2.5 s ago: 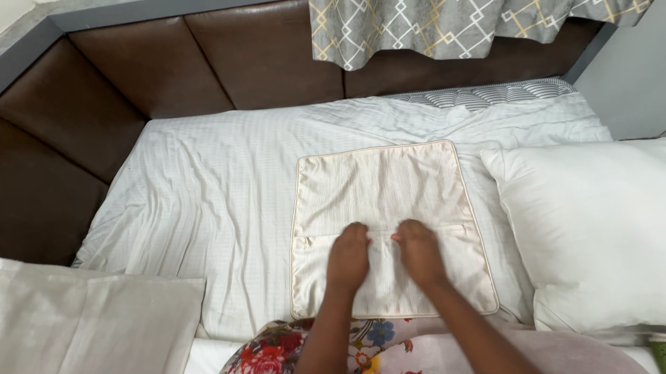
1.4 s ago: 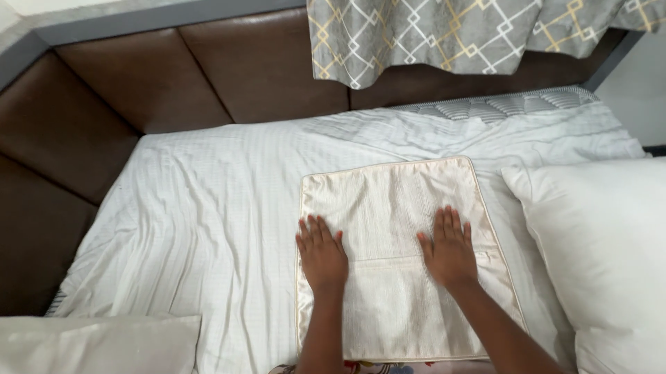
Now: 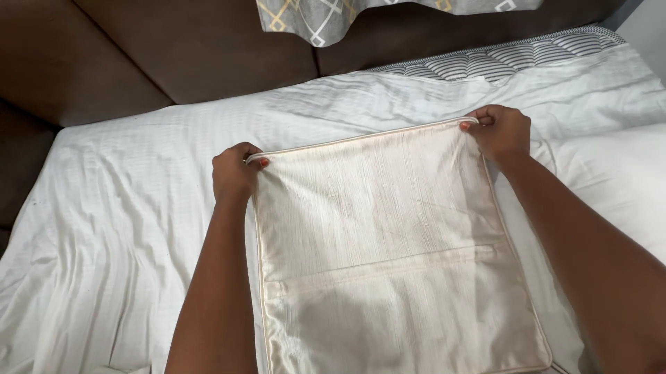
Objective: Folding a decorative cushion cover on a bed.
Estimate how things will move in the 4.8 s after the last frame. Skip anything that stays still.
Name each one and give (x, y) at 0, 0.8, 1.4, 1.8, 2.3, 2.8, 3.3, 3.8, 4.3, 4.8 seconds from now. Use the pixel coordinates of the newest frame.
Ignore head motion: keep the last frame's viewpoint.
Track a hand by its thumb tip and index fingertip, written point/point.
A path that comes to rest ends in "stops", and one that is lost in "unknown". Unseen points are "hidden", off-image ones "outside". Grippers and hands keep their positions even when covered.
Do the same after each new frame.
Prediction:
green and purple cushion cover with cream back: (387, 260) (381, 259) (385, 270) (387, 273) (387, 270) (387, 261) (386, 270) (397, 278) (405, 287) (406, 312)
left hand: (265, 162)/(262, 160) (228, 223)/(227, 213) (273, 313)/(272, 315) (267, 330)/(254, 337) (269, 336)/(263, 328) (288, 306)/(276, 306) (266, 291)/(260, 282) (219, 281)/(240, 281) (233, 301)/(220, 285) (216, 305)/(217, 284)
right hand: (462, 127)/(471, 120) (511, 172)/(517, 167) (532, 265)/(518, 268) (513, 305)/(518, 295) (507, 297)/(517, 298) (503, 291)/(510, 290) (514, 289)/(510, 275) (573, 252)/(553, 237) (603, 249)/(615, 231) (590, 233)/(588, 237)

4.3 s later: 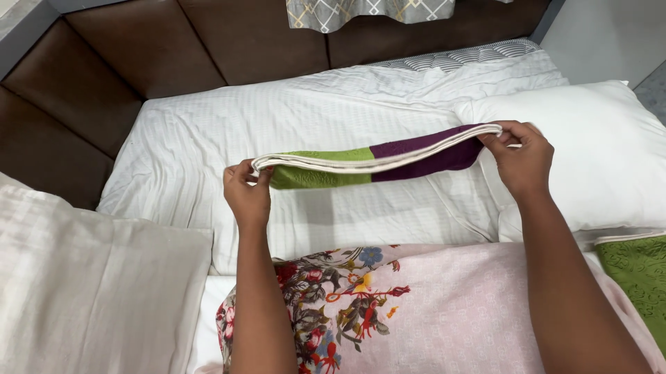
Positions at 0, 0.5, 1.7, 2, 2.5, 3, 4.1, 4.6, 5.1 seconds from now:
green and purple cushion cover with cream back: (373, 166) (373, 183) (366, 186) stops
left hand: (269, 173)/(262, 164) (262, 167)/(261, 161) (281, 164)/(274, 163) (298, 177)/(266, 176) (291, 207)/(272, 183) (392, 210)/(384, 186) (395, 205)/(384, 187) stops
right hand: (482, 137)/(488, 127) (479, 133)/(484, 142) (431, 143)/(446, 144) (417, 151)/(417, 150) (394, 173)/(394, 171) (394, 179)/(397, 177) (422, 121)/(429, 123) (388, 159)/(394, 137) (386, 164)/(383, 143)

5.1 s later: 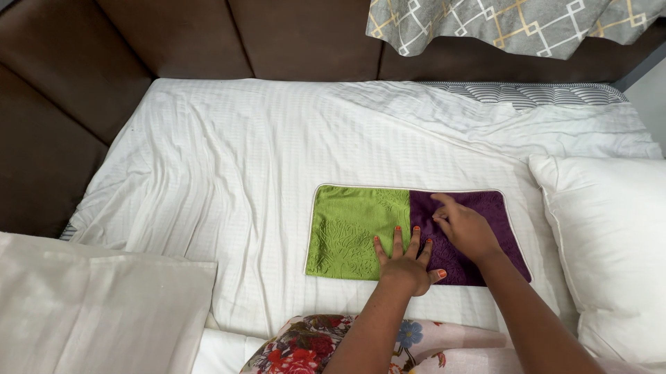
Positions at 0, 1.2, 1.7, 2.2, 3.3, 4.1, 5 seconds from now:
green and purple cushion cover with cream back: (411, 234) (397, 219) (393, 226) (404, 237) stops
left hand: (446, 272)/(429, 242) (315, 233)/(299, 238) (300, 248)/(294, 251) (388, 254)/(394, 218) (374, 213)/(364, 192) (330, 204)/(315, 185) (381, 228)/(375, 205)
right hand: (438, 220)/(439, 194) (489, 241)/(500, 239) (488, 253)/(490, 252) (417, 239)/(424, 213) (433, 223)/(447, 203) (460, 220)/(480, 201) (409, 235)/(428, 211)

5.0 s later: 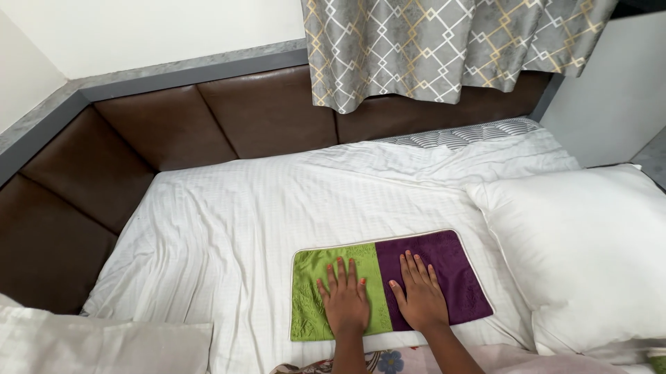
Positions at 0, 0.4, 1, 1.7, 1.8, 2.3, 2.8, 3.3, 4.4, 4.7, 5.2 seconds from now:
left hand: (363, 279)/(352, 258) (334, 273)/(315, 258) (378, 263)/(364, 242) (348, 257)/(333, 238) (339, 258)/(323, 240) (346, 272)/(344, 264) (305, 303)/(288, 294) (305, 305)/(290, 294) (364, 292)/(355, 280) (394, 310)/(390, 273) (371, 274)/(365, 247)
right hand: (391, 281)/(405, 255) (416, 271)/(437, 250) (373, 268)/(373, 245) (401, 253)/(409, 227) (409, 252)/(420, 227) (424, 257)/(427, 257) (454, 276)/(467, 285) (389, 303)/(383, 276) (409, 291)/(409, 289) (407, 292)/(409, 293) (387, 266)/(391, 245)

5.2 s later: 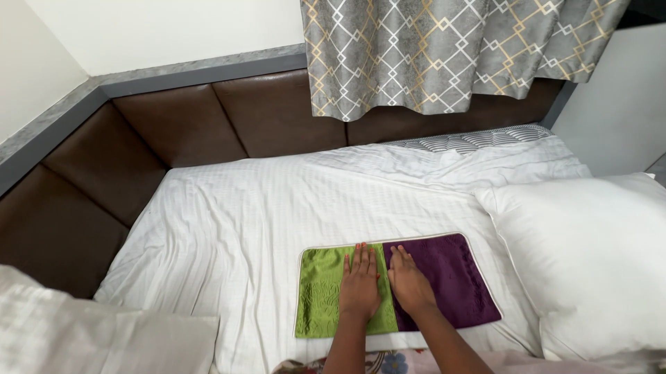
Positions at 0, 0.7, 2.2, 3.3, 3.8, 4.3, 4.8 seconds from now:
left hand: (375, 275)/(370, 248) (379, 266)/(369, 242) (347, 264)/(334, 244) (386, 292)/(377, 266) (350, 284)/(336, 262) (385, 291)/(365, 265) (336, 279)/(312, 263)
right hand: (391, 268)/(396, 247) (397, 264)/(399, 241) (405, 264)/(415, 239) (396, 284)/(406, 258) (416, 279)/(431, 256) (396, 291)/(401, 267) (411, 282)/(428, 257)

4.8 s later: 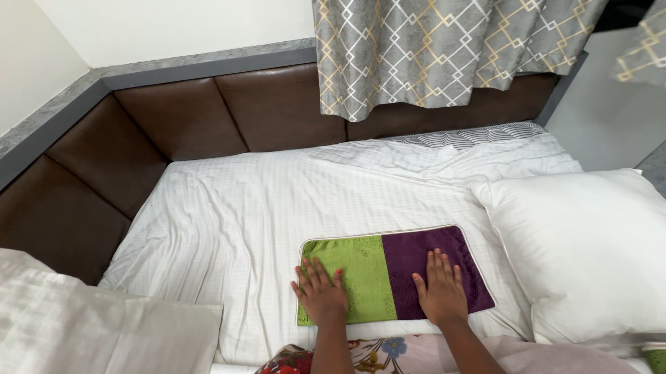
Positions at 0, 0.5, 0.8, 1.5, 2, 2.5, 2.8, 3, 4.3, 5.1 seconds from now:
left hand: (340, 271)/(316, 255) (386, 256)/(373, 236) (387, 258)/(377, 240) (351, 254)/(340, 236) (388, 288)/(374, 263) (356, 282)/(341, 257) (345, 273)/(329, 253) (350, 265)/(334, 249) (395, 259)/(385, 241) (331, 256)/(317, 237)
right hand: (412, 276)/(429, 251) (389, 253)/(402, 230) (387, 260)/(395, 233) (433, 250)/(451, 225) (391, 287)/(400, 258) (413, 283)/(425, 258) (430, 275)/(446, 252) (426, 271)/(444, 249) (398, 253)/(404, 230) (445, 250)/(460, 228)

